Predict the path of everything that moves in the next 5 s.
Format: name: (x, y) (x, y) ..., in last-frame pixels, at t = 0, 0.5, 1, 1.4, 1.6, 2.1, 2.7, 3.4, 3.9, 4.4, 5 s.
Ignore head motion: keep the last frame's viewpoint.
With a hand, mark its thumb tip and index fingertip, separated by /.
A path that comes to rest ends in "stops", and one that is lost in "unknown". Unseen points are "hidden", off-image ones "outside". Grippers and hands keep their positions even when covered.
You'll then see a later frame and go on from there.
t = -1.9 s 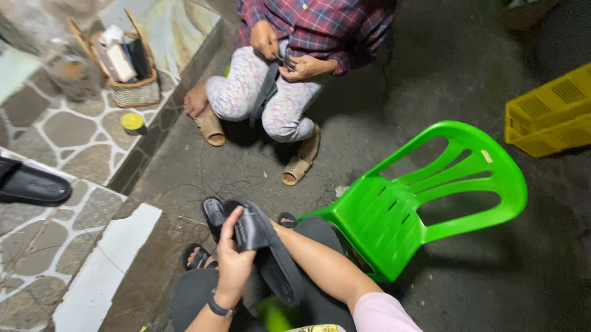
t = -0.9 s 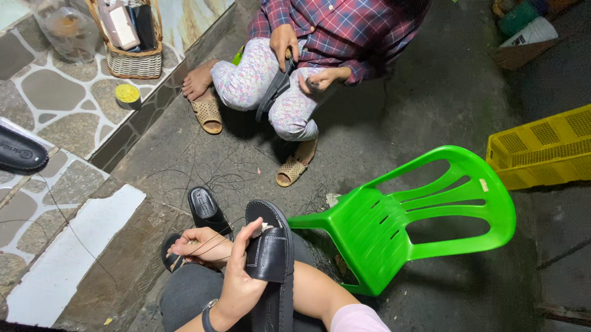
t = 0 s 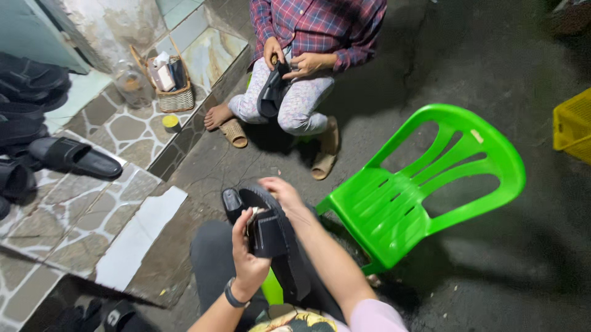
black slide sandal with white stitching: (273, 240) (282, 280) (290, 277) (289, 278) (286, 277) (281, 275) (283, 275) (283, 275) (283, 275) (285, 267) (287, 270)
small stitching awl: hidden hidden hidden hidden hidden hidden hidden (342, 269) (317, 272) (301, 268) hidden
left hand: (269, 240)/(248, 213) (275, 275)/(266, 248) (282, 271)/(281, 238) (270, 284)/(282, 246) (258, 293)/(263, 265) (262, 297)/(245, 254) (254, 289)/(262, 275) (165, 300)/(168, 281) (269, 306)/(254, 252) (296, 296)/(282, 237) (301, 296)/(290, 232)
right hand: (268, 190)/(263, 188) (343, 242)/(341, 239) (368, 265)/(372, 247) (292, 313)/(292, 276) (295, 306)/(294, 283) (288, 307)/(284, 297) (314, 266)/(309, 256) (353, 269)/(349, 268) (327, 274)/(317, 268) (313, 270)/(298, 267) (311, 281)/(298, 273)

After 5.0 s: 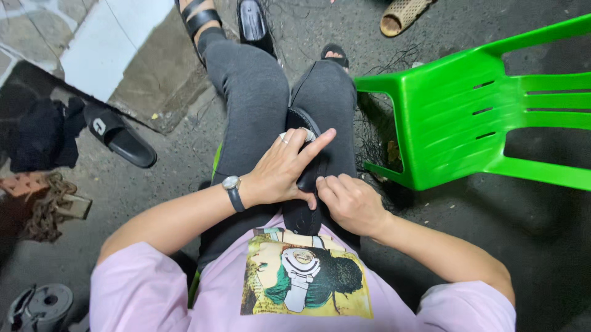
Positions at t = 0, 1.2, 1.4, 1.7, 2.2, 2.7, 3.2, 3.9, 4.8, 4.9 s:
black slide sandal with white stitching: (305, 171) (303, 182) (297, 185) (300, 176) (297, 176) (299, 176) stops
small stitching awl: hidden (329, 192) (323, 191) (325, 193) (329, 193) (334, 193) (338, 194) (527, 184) hidden hidden
black sewing thread: hidden hidden hidden hidden hidden hidden (283, 216) (239, 178) (253, 175) hidden
left hand: (312, 212)/(331, 132) (287, 223)/(285, 216) (285, 226)/(297, 226) (300, 197)/(303, 185) (299, 199)/(298, 189) (294, 216)/(301, 203) (284, 211)/(293, 202) (140, 162)/(143, 143) (229, 165)/(223, 133) (276, 198)/(273, 143)
right hand: (330, 195)/(317, 180) (331, 197)/(327, 187) (327, 199)/(322, 188) (327, 201)/(324, 187) (343, 201)/(327, 185) (326, 226)/(325, 232) (343, 198)/(341, 194) (513, 186)/(523, 171) (335, 196)/(319, 176) (340, 196)/(320, 181)

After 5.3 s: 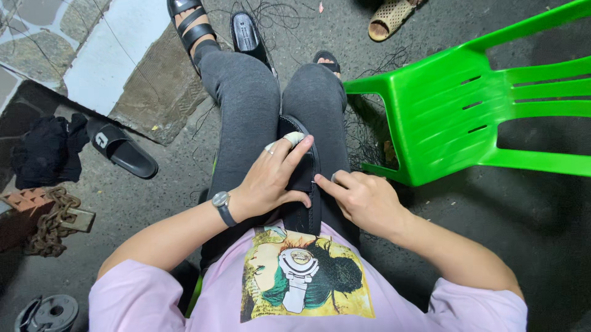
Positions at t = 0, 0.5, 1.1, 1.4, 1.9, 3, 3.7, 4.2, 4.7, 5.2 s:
black sewing thread: hidden hidden hidden (337, 178) (287, 199) hidden hidden hidden hidden hidden
left hand: (311, 205)/(313, 137) (279, 209)/(272, 208) (305, 191)/(302, 192) (302, 193)/(300, 187) (282, 210)/(288, 198) (230, 155)/(239, 174) (310, 207)/(321, 131) (308, 210)/(328, 132) (295, 189)/(305, 142) (277, 221)/(294, 216)
right hand: (334, 190)/(318, 182) (324, 190)/(322, 177) (320, 188)/(326, 184) (373, 194)/(349, 173) (327, 190)/(322, 182) (333, 181)/(311, 165) (340, 188)/(320, 173) (323, 183)/(316, 171) (321, 179)/(318, 166) (318, 186)/(317, 167)

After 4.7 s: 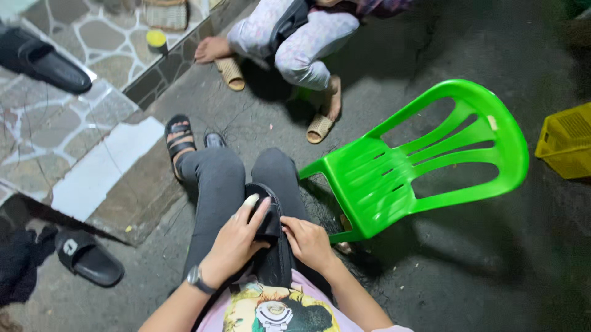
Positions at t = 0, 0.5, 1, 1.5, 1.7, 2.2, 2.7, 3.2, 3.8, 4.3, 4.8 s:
small stitching awl: hidden hidden hidden hidden hidden (292, 235) (291, 232) (290, 229) (283, 228) (278, 227) hidden
black sewing thread: hidden hidden hidden (299, 223) (289, 230) (258, 253) (209, 238) hidden hidden hidden hidden
left hand: (265, 244)/(268, 199) (252, 263)/(266, 258) (265, 252)/(265, 257) (267, 257)/(264, 252) (265, 273)/(268, 245) (254, 259)/(261, 252) (128, 253)/(142, 241) (234, 238)/(238, 253) (261, 244)/(255, 192) (279, 246)/(273, 189) (262, 256)/(269, 246)
right hand: (285, 229)/(281, 219) (284, 234)/(281, 220) (289, 231)/(283, 222) (346, 216)/(319, 205) (320, 244)/(295, 238) (295, 237)/(290, 232) (386, 206)/(388, 201) (288, 222)/(276, 208) (295, 227)/(279, 218) (287, 232)/(278, 226) (292, 227)/(284, 224)

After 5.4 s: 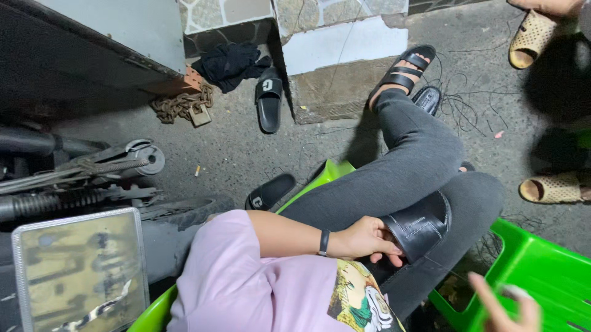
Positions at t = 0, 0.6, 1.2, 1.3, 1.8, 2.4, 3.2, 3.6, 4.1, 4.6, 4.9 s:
black slide sandal with white stitching: (411, 235) (409, 238) (421, 238) (421, 238) (421, 236) (423, 241) (415, 235) (410, 238) (410, 239) (414, 232) (467, 270)
small stitching awl: hidden (422, 264) (430, 265) (431, 265) (438, 265) (429, 256) (426, 253) (430, 255) (431, 255) hidden hidden
black sewing thread: hidden (392, 251) (391, 228) (391, 225) (390, 205) hidden hidden hidden hidden hidden hidden
left hand: (402, 253)/(406, 247) (373, 244)/(393, 243) (384, 218)/(391, 203) (389, 230)/(375, 222) (391, 178)/(386, 186) (406, 271)/(474, 227) (380, 255)/(382, 249) (377, 227)/(374, 218) (381, 232)/(382, 218) (378, 220)/(393, 207) (419, 278)/(452, 231)
right hand: (495, 311)/(470, 273) (425, 271)/(426, 261) outside/(543, 327) (430, 275)/(458, 249) (433, 271)/(437, 245) (443, 277)/(433, 256) (426, 262)/(426, 251) (429, 265)/(432, 258) (429, 262)/(432, 255) (437, 263)/(451, 251) (471, 305)/(497, 305)

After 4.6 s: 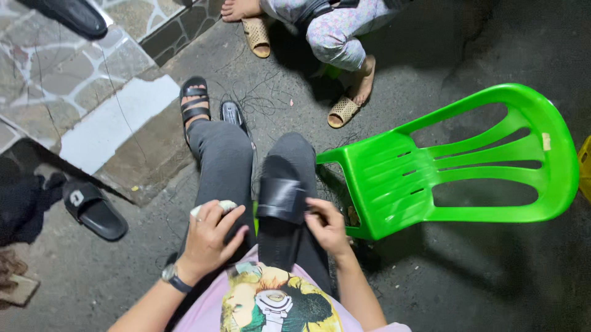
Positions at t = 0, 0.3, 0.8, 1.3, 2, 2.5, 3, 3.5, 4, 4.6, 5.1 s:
black slide sandal with white stitching: (281, 210) (326, 203) (342, 200) (305, 210) (278, 226) (276, 225) (276, 226) (272, 224) stops
small stitching awl: hidden hidden hidden (337, 211) (298, 207) (295, 220) hidden hidden hidden (311, 238) (310, 237)
left hand: (244, 226)/(244, 209) (286, 240)/(285, 191) (330, 256)/(321, 192) (255, 229)/(251, 238) (263, 245)/(256, 246) (272, 244)/(274, 237) (283, 235)/(280, 233) (273, 236)/(272, 232) (269, 242)/(264, 226) (268, 245)/(275, 240) (271, 241)/(276, 240)
right hand: (310, 216)/(309, 201) (345, 221)/(355, 207) (354, 222)/(362, 213) (333, 219)/(337, 203) (303, 215)/(295, 200) (299, 226)/(295, 209) (302, 228)/(295, 213) (312, 231)/(296, 214) (356, 231)/(331, 209) (291, 245)/(299, 243) (291, 236)/(290, 239)

